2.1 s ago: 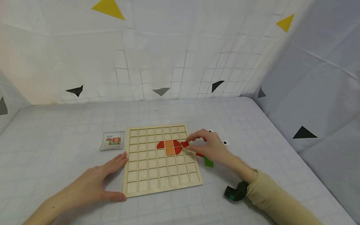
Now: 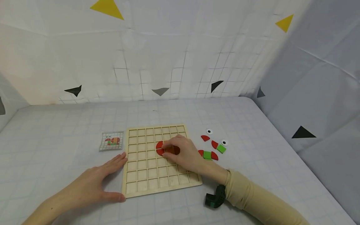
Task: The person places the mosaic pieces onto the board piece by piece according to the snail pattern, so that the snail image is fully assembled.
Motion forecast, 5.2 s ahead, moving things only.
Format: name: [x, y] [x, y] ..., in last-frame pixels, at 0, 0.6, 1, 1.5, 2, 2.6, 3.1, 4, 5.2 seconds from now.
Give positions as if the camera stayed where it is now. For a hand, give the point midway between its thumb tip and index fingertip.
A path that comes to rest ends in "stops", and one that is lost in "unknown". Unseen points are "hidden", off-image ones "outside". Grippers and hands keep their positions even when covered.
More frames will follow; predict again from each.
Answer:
red quarter-circle tile: [205, 138] [205, 138] [205, 138] [205, 138] [205, 138] [205, 138] [194, 141] [180, 159] [179, 160]
right hand: [166, 152] [180, 144] [205, 137] [211, 136] [209, 140] [209, 139] [197, 142] [183, 160] [183, 160]

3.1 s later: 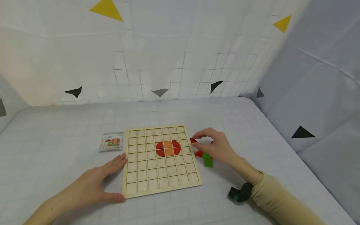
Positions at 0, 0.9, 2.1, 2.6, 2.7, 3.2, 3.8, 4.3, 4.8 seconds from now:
red quarter-circle tile: [193, 141] [180, 159] stops
right hand: [197, 142] [183, 160] [183, 160] [206, 148] [212, 146] [223, 145] stops

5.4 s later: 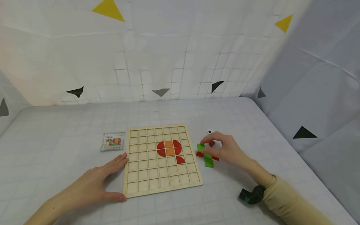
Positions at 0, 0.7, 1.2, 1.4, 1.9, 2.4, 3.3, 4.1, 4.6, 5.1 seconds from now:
green square tile: [201, 148] [179, 153] [172, 158] [171, 159] stops
right hand: [205, 148] [183, 154] [176, 158] [175, 160] [175, 161] [175, 161] [182, 157] [212, 154] stops

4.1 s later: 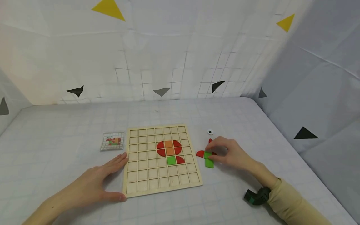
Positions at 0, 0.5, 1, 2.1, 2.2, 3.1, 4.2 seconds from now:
green square tile: [208, 155] [207, 153] [206, 151] [198, 149] [194, 150] [169, 155] [163, 162]
right hand: [212, 155] [211, 155] [212, 152] [204, 150] [200, 152] [174, 156] [168, 163]

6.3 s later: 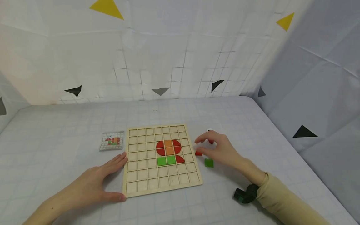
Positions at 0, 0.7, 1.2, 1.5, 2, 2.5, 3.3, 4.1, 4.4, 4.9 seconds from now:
red quarter-circle tile: [199, 153] [197, 150] [197, 148] [196, 147] [189, 147] [172, 157] [155, 162] stops
right hand: [200, 147] [201, 151] [202, 149] [203, 148] [195, 148] [178, 158] [160, 162] [158, 160] [160, 160] [194, 158]

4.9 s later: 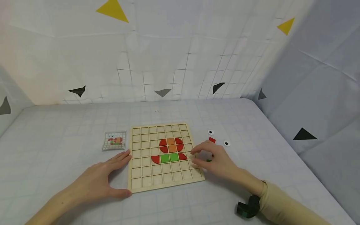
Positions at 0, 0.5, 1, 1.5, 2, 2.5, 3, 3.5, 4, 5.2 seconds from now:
green square tile: [209, 161] [210, 163] [210, 162] [202, 159] [179, 155] [161, 156] [156, 151] stops
right hand: [195, 158] [213, 165] [215, 164] [207, 160] [183, 157] [164, 156] [159, 152] [160, 151] [161, 150] [220, 152]

